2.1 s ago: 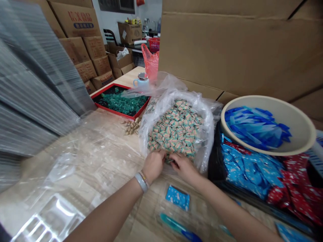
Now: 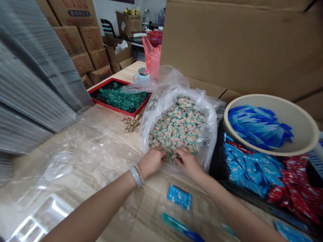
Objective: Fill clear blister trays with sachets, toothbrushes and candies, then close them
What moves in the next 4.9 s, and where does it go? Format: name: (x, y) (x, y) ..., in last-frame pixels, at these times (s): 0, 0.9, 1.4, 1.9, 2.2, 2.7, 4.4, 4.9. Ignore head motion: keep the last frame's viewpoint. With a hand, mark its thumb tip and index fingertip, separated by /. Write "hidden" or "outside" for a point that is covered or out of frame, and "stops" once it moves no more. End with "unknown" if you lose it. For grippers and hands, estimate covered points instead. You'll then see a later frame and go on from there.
small stack of tan-green sachets: hidden hidden hidden hidden hidden (166, 156) (202, 205) (202, 205)
small stack of tan-green sachets: (170, 157) (170, 158) (168, 159) (170, 161) (172, 161) (173, 161) hidden (278, 228)
right hand: (176, 158)/(172, 155) (172, 158)/(167, 159) (174, 163)/(167, 165) (175, 165)/(170, 162) (175, 165)/(170, 162) (175, 162)/(173, 162) unknown

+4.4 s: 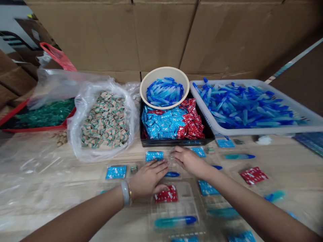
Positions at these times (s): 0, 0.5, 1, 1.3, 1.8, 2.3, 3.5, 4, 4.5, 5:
small stack of tan-green sachets: hidden hidden hidden hidden hidden hidden (86, 143) (92, 148) (96, 150) (98, 151)
left hand: (166, 189)/(171, 171) (167, 159)/(168, 159) (171, 155)/(170, 156) (169, 153)/(170, 155) (168, 153)/(173, 154) (155, 159)/(157, 160) (86, 146)/(90, 148) (89, 152)/(93, 147) (92, 152)/(96, 150) (92, 155)/(98, 153)

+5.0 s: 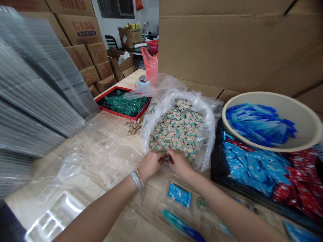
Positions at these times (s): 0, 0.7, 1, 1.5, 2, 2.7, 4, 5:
left hand: (162, 160)/(166, 160) (162, 154)/(165, 154) (162, 157)/(166, 156) (163, 160)/(168, 162) (167, 160)/(174, 162) (166, 159)/(172, 158) (162, 153)/(165, 152) (163, 157)/(167, 157)
right hand: (170, 161)/(166, 158) (171, 159)/(168, 161) (171, 160)/(167, 158) (175, 162)/(171, 163) (174, 163)/(169, 156) (171, 161)/(169, 158) (171, 162)/(165, 160) (170, 164)/(164, 162)

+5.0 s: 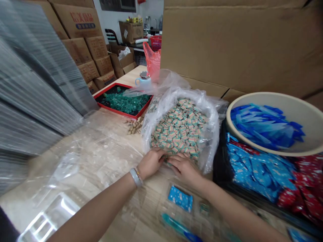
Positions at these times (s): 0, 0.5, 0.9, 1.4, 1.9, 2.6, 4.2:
small stack of tan-green sachets: (166, 157) (165, 155) (168, 157) (170, 157) (164, 153) (161, 150) hidden
left hand: (164, 158)/(168, 158) (164, 157)/(167, 159) (168, 160)/(172, 159) (171, 161)/(176, 158) (167, 157)/(169, 154) (166, 152)/(170, 152) outside/(239, 237)
right hand: (171, 165)/(165, 164) (174, 169)/(167, 166) (178, 170)/(170, 163) (177, 168)/(169, 163) (177, 168)/(171, 165) (178, 171)/(172, 169) unknown

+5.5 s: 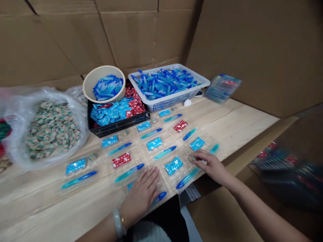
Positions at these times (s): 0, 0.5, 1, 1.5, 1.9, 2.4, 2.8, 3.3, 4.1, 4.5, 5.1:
small stack of tan-green sachets: (192, 159) (190, 153) (178, 156) hidden hidden hidden hidden hidden hidden hidden hidden
small stack of tan-green sachets: hidden hidden hidden hidden hidden (61, 151) (61, 151) (55, 154) (54, 156) stops
left hand: (156, 192)/(161, 176) (172, 214)/(179, 188) (160, 205)/(171, 190) (160, 211)/(167, 188) (67, 155)/(72, 161) (55, 153)/(57, 153) (53, 155)/(57, 154) (49, 156)/(57, 153) (52, 158)/(57, 154) (49, 159)/(57, 155) (49, 162)/(55, 158)
right hand: (193, 160)/(189, 158) (192, 154)/(188, 153) (182, 158)/(177, 159) (180, 165)/(175, 162) (95, 147)/(99, 150) (63, 149)/(68, 148) (64, 150)/(65, 149) (61, 153)/(57, 156) (60, 154)/(58, 154) (60, 158)/(62, 160) (61, 157)/(61, 159)

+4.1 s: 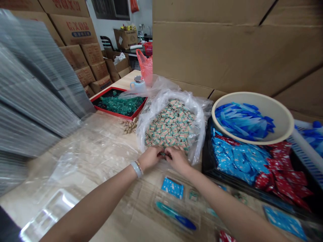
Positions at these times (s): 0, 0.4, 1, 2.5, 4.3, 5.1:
left hand: (163, 156)/(166, 155) (161, 155)/(166, 155) (159, 158)/(164, 157) (162, 158)/(165, 157) (162, 164)/(165, 161) (161, 166)/(164, 164)
right hand: (167, 156)/(165, 155) (167, 161)/(166, 163) (167, 159)/(165, 162) (170, 153)/(168, 153) (171, 154)/(171, 154) (167, 152)/(166, 153)

